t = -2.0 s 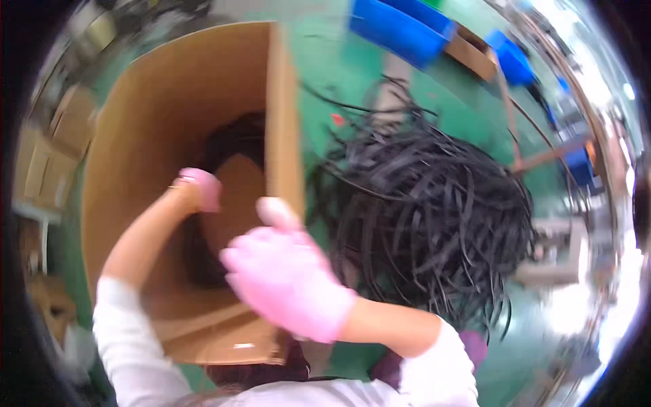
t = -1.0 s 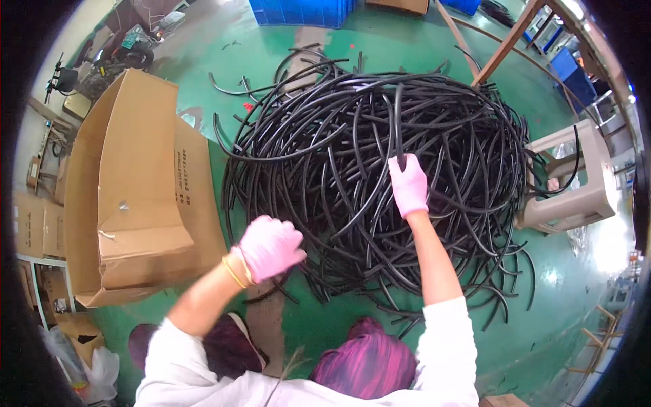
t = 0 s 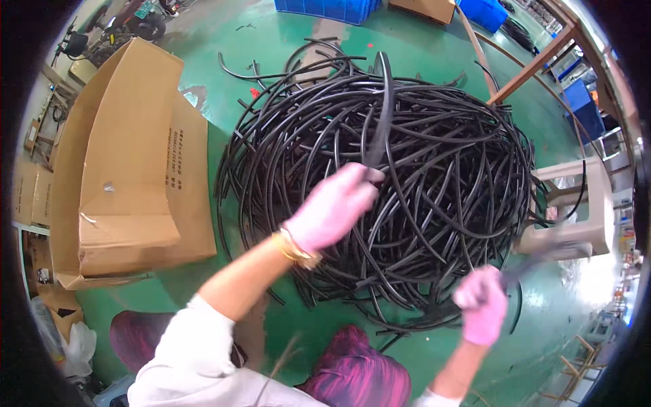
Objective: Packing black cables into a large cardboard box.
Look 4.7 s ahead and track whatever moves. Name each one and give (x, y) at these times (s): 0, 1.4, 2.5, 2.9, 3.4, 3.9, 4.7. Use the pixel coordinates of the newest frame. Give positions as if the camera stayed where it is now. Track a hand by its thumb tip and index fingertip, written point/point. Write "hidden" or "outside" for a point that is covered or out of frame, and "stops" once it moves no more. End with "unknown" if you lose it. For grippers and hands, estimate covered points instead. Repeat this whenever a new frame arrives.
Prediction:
bundle of black cables: (476, 291) (384, 263) (486, 152) (439, 171) (476, 233) (487, 242) (460, 260)
left hand: (370, 189)/(372, 179) (341, 269)/(335, 274) (335, 264)/(333, 260) (330, 268)/(329, 264) (326, 267)/(326, 264) (308, 272)/(309, 269) (315, 284)/(316, 279)
right hand: (493, 274)/(483, 277) (368, 267)/(372, 269) (480, 159)/(486, 153) (438, 175)/(439, 166) (474, 233)/(479, 226) (489, 237)/(485, 233) (452, 268)/(462, 253)

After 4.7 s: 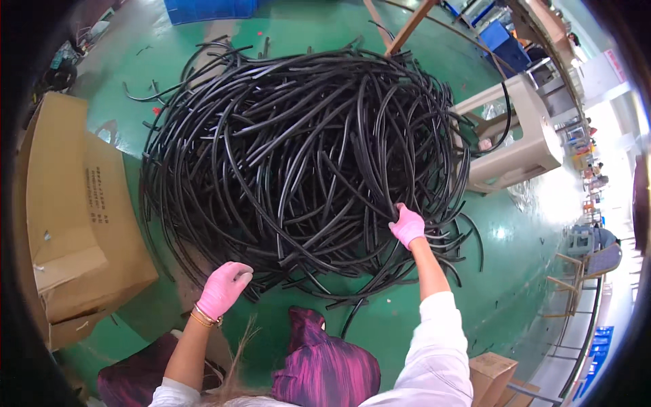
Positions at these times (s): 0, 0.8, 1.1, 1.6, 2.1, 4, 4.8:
bundle of black cables: (397, 216) hidden hidden (76, 248) (81, 248) hidden hidden

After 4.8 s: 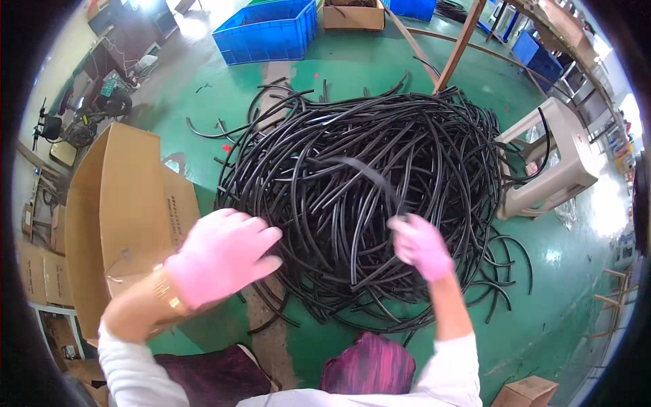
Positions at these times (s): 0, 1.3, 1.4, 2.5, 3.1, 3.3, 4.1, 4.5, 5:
bundle of black cables: (401, 214) (422, 193) (420, 195) (413, 203) (426, 208) (423, 204) (458, 252) (340, 331) hidden
left hand: (278, 261)/(272, 241) (368, 251)/(361, 253) (366, 258)/(359, 259) (395, 225)/(392, 217) (382, 222)/(384, 217) (361, 161)/(361, 152) (389, 308)/(406, 282) (414, 223)/(424, 98) unknown
right hand: (406, 224)/(406, 227) (416, 166)/(407, 167) (419, 171)/(409, 172) (405, 184)/(401, 185) (416, 204)/(417, 202) (409, 205)/(414, 200) (443, 254)/(433, 223) (350, 367)/(321, 295) unknown

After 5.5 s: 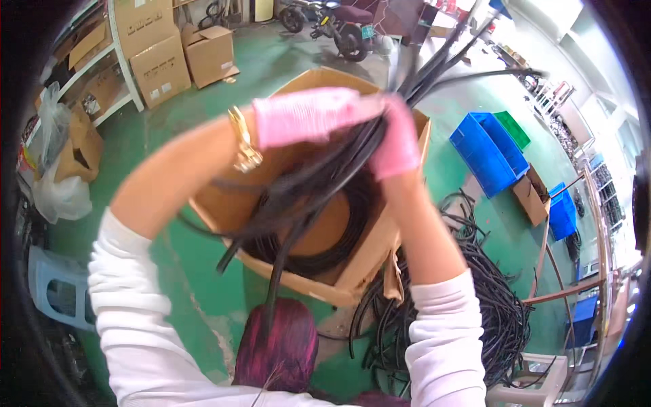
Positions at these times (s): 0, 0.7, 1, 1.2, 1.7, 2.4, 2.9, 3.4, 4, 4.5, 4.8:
bundle of black cables: (378, 127) (358, 173) (350, 220) (359, 220) (393, 228) stops
bundle of black cables: hidden hidden hidden hidden hidden hidden hidden hidden (477, 309) (451, 391) (436, 389)
left hand: (374, 114)/(365, 126) (366, 199)/(363, 202) (354, 238)/(345, 238) (361, 247)/(350, 229) (354, 207)/(353, 203) (466, 328)/(470, 318) (429, 332)/(425, 309) (403, 361)/(393, 348) (471, 314)/(478, 302) (438, 393)/(451, 383) (414, 381)/(424, 375)
right hand: (377, 99)/(369, 104) (395, 188)/(396, 168) (392, 195)/(389, 178) (400, 195)/(395, 183) (417, 202)/(415, 192) (453, 334)/(462, 337) (453, 330)/(464, 332) (412, 374)/(417, 373) (459, 366)/(472, 365) (454, 387)/(448, 384) (451, 391)/(450, 387)

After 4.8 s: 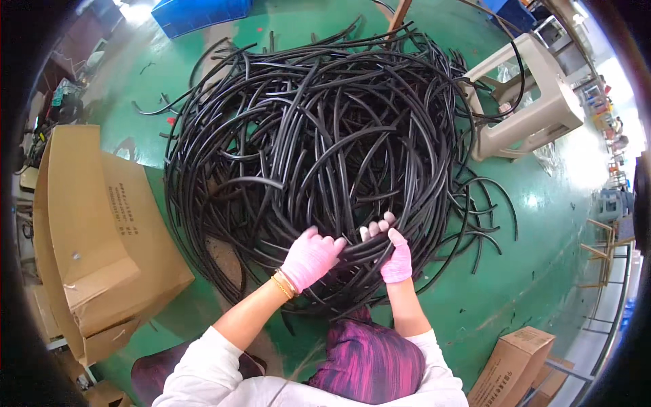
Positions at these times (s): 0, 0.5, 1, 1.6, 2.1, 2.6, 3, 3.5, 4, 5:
bundle of black cables: (378, 244) (611, 224) (361, 180) (347, 202) (504, 256) (311, 143) (183, 149) hidden hidden (135, 227)
left hand: (338, 262)/(342, 243) (324, 256)/(324, 240) (316, 193)/(307, 176) (336, 226)/(334, 209) (424, 314)/(433, 236) (349, 140)/(326, 81) (132, 142)/(174, 49) unknown
right hand: (400, 228)/(397, 220) (605, 200)/(605, 188) (346, 182)/(358, 176) (336, 201)/(335, 194) (515, 243)/(511, 198) (318, 191)/(345, 128) (252, 254)/(254, 180) unknown

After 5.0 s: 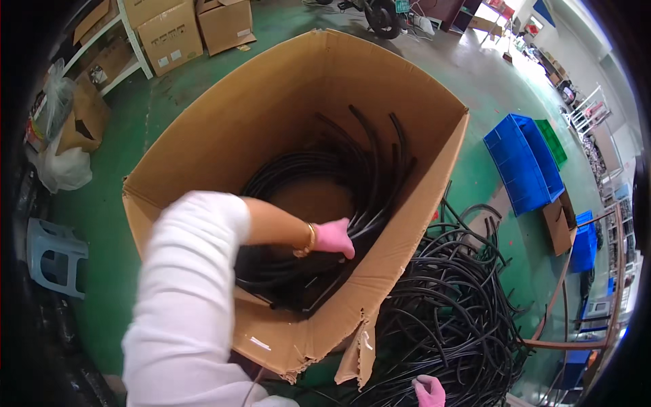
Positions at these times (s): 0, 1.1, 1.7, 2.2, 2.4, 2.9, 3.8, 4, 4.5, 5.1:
bundle of black cables: hidden hidden hidden (436, 358) (436, 358) (432, 341) hidden outside outside outside
single black cable: hidden hidden hidden hidden hidden hidden hidden hidden (419, 386) (501, 391)
left hand: (350, 254)/(346, 233) (355, 246)/(353, 221) (321, 208)/(321, 208) outside outside/(433, 396) (419, 345)/(423, 333) (444, 358)/(445, 351) (433, 372)/(434, 367) outside/(418, 401) (499, 397)/(496, 396)
right hand: (417, 383)/(420, 377) (424, 395)/(427, 390) (434, 402)/(440, 393) (420, 381)/(425, 379) (419, 366)/(422, 366) (433, 339)/(440, 333) unknown

